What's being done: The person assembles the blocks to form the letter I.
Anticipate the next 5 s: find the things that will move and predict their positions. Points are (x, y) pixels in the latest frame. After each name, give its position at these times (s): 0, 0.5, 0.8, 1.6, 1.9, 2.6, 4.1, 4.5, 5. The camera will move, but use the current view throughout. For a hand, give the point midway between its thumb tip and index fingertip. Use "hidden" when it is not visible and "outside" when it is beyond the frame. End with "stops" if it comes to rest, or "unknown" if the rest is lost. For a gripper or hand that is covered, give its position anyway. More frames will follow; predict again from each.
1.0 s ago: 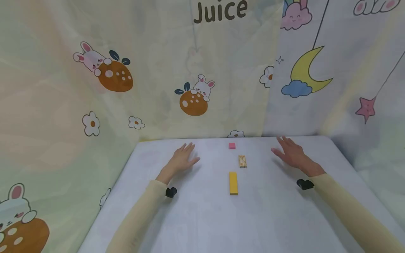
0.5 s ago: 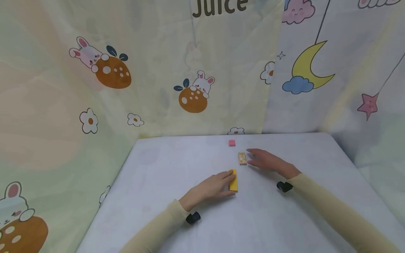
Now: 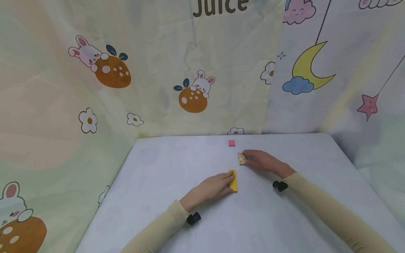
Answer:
long yellow block: (234, 181) (233, 179) (232, 175) (232, 160) (235, 160) stops
patterned wooden block: (242, 159) (241, 159) (241, 159) (241, 176) (238, 178) (236, 175) stops
left hand: (235, 185) (234, 183) (234, 178) (234, 162) (236, 162) stops
right hand: (246, 159) (245, 161) (245, 161) (246, 179) (243, 182) (240, 179) (240, 178) (241, 166) (238, 142)

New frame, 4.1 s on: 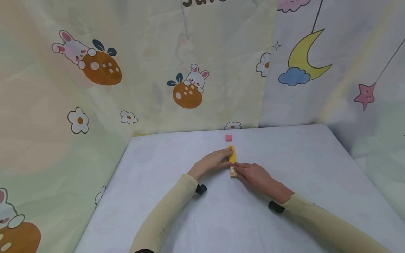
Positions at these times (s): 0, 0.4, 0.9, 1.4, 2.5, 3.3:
right hand: (237, 174) (238, 161) (234, 137) (231, 137) (232, 142) (232, 142)

